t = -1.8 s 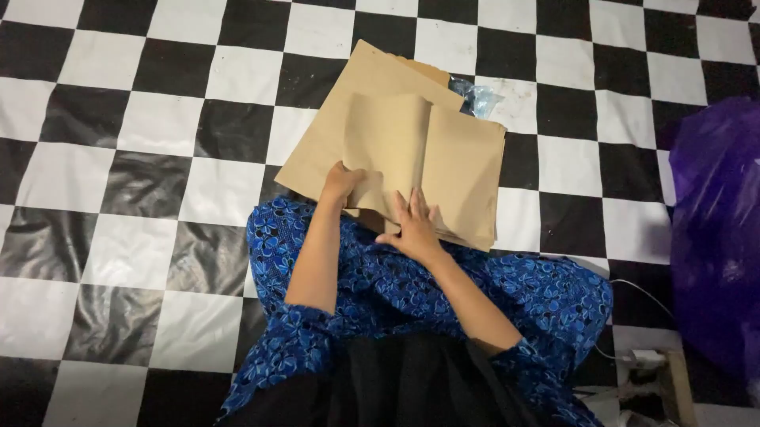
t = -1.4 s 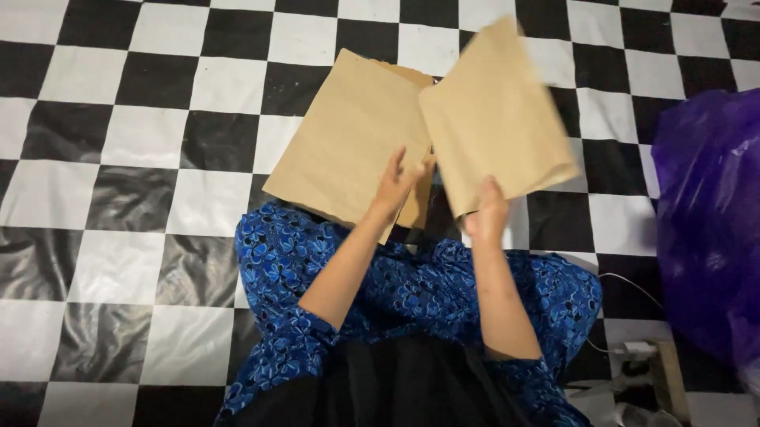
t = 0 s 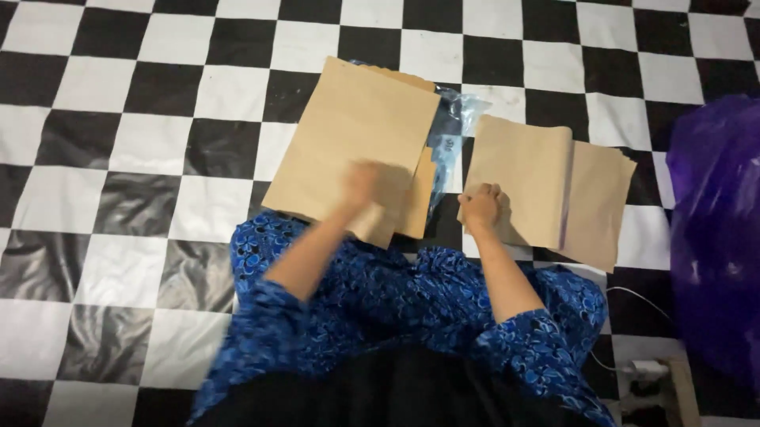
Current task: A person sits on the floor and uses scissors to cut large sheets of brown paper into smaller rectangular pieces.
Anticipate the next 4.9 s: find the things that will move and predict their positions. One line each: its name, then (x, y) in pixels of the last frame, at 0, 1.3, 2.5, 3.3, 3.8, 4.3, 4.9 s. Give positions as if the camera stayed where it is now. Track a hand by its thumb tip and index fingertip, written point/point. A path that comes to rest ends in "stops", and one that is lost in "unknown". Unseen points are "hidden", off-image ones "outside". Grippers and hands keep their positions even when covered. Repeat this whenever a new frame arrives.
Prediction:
stack of cut brown paper pieces: (549, 190) (504, 177) stops
bundle of large brown paper sheets: (353, 148) (359, 136) (359, 140) (368, 169) (370, 174) (374, 120) (342, 190)
left hand: (376, 182)/(376, 170) (314, 176)/(311, 173) (336, 177)/(324, 171) (343, 154)/(332, 152) (336, 159)/(332, 154) (335, 105)/(324, 76) (315, 204)/(334, 198)
right hand: (461, 193)/(488, 183) (476, 79)/(474, 72) (438, 162)/(456, 159) (439, 171)/(450, 172) (446, 161)/(458, 155) (487, 138)/(493, 117) (464, 212)/(438, 200)

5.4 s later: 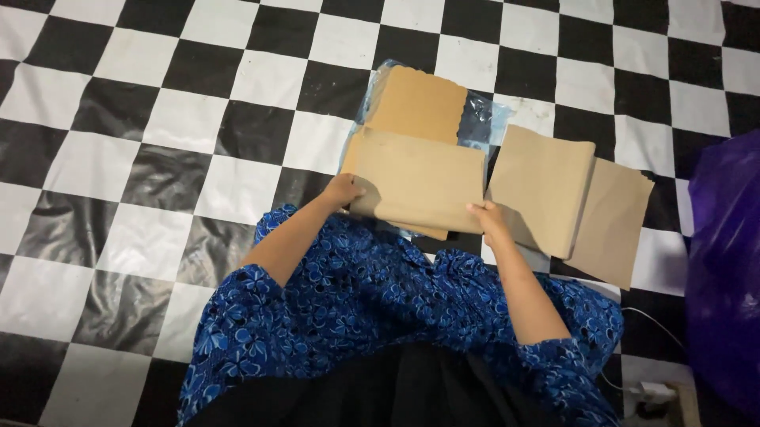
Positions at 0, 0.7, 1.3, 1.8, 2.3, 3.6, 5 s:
bundle of large brown paper sheets: (418, 180) (428, 190) (434, 193) (424, 199) (424, 204) (443, 147) (390, 168)
left hand: (365, 189)/(356, 181) (375, 177)/(354, 152) (396, 174)/(396, 150) (401, 175)/(397, 181) (395, 178)/(397, 168) (385, 143)/(385, 146) (439, 191)/(431, 170)
right hand: (465, 204)/(475, 203) (494, 189)/(494, 189) (485, 154)/(493, 157) (447, 142)/(452, 135) (478, 168)/(488, 159) (486, 143)/(483, 142) (430, 230)/(430, 230)

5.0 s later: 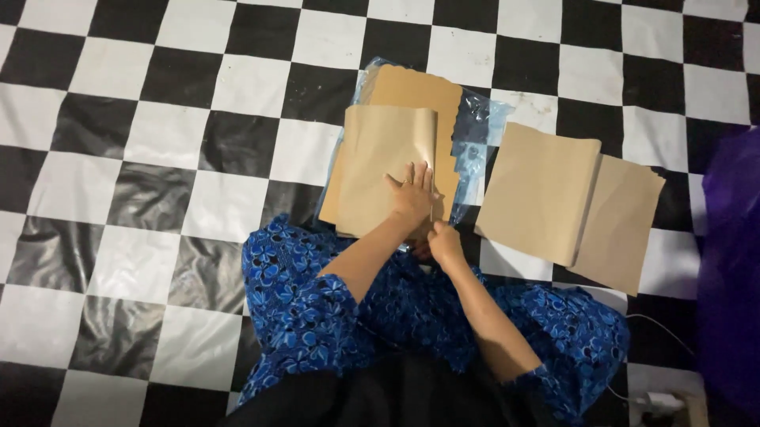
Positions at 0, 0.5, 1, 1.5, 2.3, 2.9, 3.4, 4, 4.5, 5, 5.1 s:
bundle of large brown paper sheets: (387, 168) (392, 163) (400, 172) (395, 159) (452, 185) (456, 142) (480, 147) (376, 141) (284, 126) (302, 127) (305, 131)
left hand: (437, 194)/(430, 171) (446, 151)/(437, 129) (390, 140)/(370, 118) (354, 146)/(348, 129) (389, 163)/(387, 151) (398, 155)/(395, 148) (427, 160)/(418, 138) (339, 162)/(334, 148) (254, 157)/(235, 148) (266, 153)/(250, 145) (273, 154)/(256, 145)
right hand: (430, 232)/(430, 231) (419, 232)/(422, 232) (429, 235)/(428, 232) (425, 162)/(430, 154) (544, 109)/(528, 114) (492, 265)/(491, 262) (627, 401)/(638, 400) outside/(648, 420) (430, 215)/(429, 214) (427, 230)/(449, 226) (443, 234)/(460, 225)

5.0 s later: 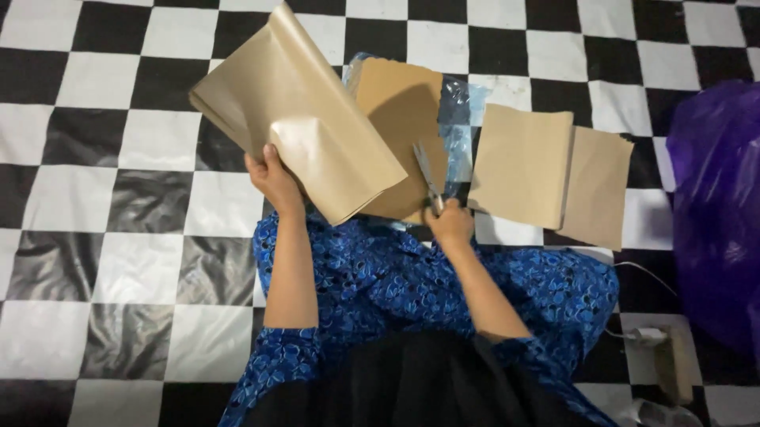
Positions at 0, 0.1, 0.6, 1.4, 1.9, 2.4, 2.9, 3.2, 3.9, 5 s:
bundle of large brown paper sheets: (299, 119) (303, 122) (341, 119) (359, 127) (372, 149) (367, 159) (373, 163) (372, 164) (372, 160) (383, 163)
black-handled scissors: (432, 190) (436, 195) (467, 251) (449, 227) (436, 223) (429, 225) (434, 228) (433, 229) (433, 234) (436, 217)
left hand: (268, 145)/(250, 141) (274, 147)/(257, 139) (308, 139)/(300, 135) (317, 134)/(312, 127) (332, 145)/(324, 140) (399, 202)/(427, 217) (409, 203)/(413, 209) (408, 204)/(411, 210) (409, 203)/(409, 206) (413, 204)/(423, 212)
right hand: (426, 211)/(446, 206) (441, 214)/(456, 205) (510, 290)/(428, 277) (482, 235)/(430, 265) (462, 216)/(424, 252) (451, 216)/(417, 250) (456, 219)/(418, 252) (449, 224)/(422, 254) (452, 236)/(422, 263) (447, 216)/(429, 243)

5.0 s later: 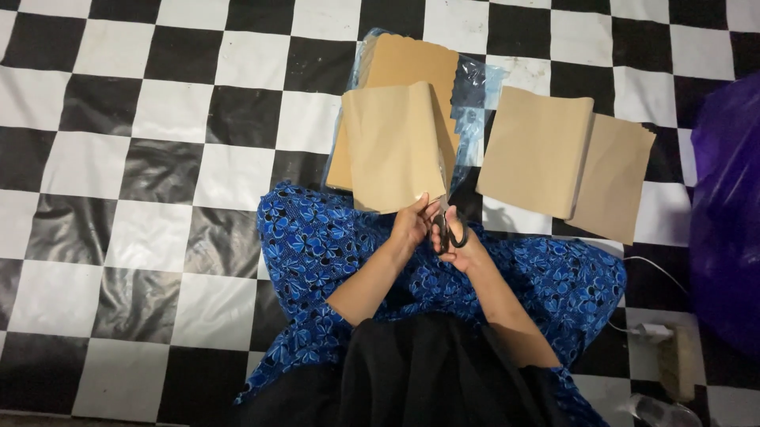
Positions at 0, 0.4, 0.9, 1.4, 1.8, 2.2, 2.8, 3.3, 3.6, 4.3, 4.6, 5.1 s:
bundle of large brown paper sheets: (393, 147) (397, 150) (397, 152) (400, 150) (399, 151) (401, 144) (402, 149) (411, 153) (410, 154) (416, 157) stops
black-handled scissors: (445, 204) (447, 194) (447, 188) (452, 185) (455, 182) (457, 186) (453, 176) (459, 170) (459, 168) (467, 164) stops
left hand: (422, 190)/(431, 199) (426, 194)/(430, 210) (427, 195)/(433, 208) (420, 194)/(415, 203) (425, 196)/(416, 204) (421, 195)/(416, 203) (424, 196)/(416, 202) (429, 202)/(420, 208) (431, 203)/(421, 209) (432, 205)/(420, 208) (435, 208)/(421, 211) (439, 211)/(429, 214)
right hand: (456, 204)/(436, 230) (456, 192)/(433, 219) (455, 183)/(435, 211) (462, 179)/(441, 209) (464, 177)/(442, 206) (472, 182)/(449, 215) (461, 170)/(444, 201) (473, 160)/(443, 189) (468, 162)/(444, 188) (480, 155)/(443, 181) (484, 152)/(442, 181) (477, 145)/(445, 175)

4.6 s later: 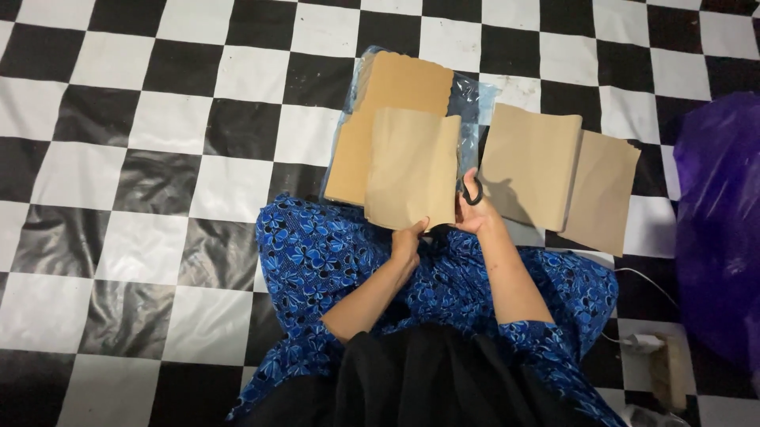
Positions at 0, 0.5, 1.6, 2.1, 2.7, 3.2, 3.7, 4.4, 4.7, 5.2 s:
bundle of large brown paper sheets: (412, 168) (414, 170) (414, 173) (417, 171) (436, 186) (467, 218) (471, 238) (469, 248) (447, 186) (414, 173)
black-handled scissors: (463, 176) (462, 176) (462, 169) (461, 171) (493, 190) (537, 223) (530, 231) (583, 178) (540, 195) (534, 206)
left hand: (430, 217)/(416, 220) (434, 220)/(424, 224) (437, 220)/(430, 227) (426, 132)/(425, 123) (481, 106)/(483, 101) (522, 112)/(522, 115) (527, 133)/(527, 135) (511, 137)/(513, 137) (475, 86)/(474, 89) (452, 110)/(448, 75)
right hand: (478, 163)/(437, 190) (472, 155)/(441, 184) (467, 156)/(448, 183) (463, 171)/(453, 192) (507, 207)/(460, 219) (571, 238)/(497, 224) (572, 233)/(510, 230) (577, 196)/(542, 200) (529, 209)/(539, 218) (447, 191)/(459, 174)

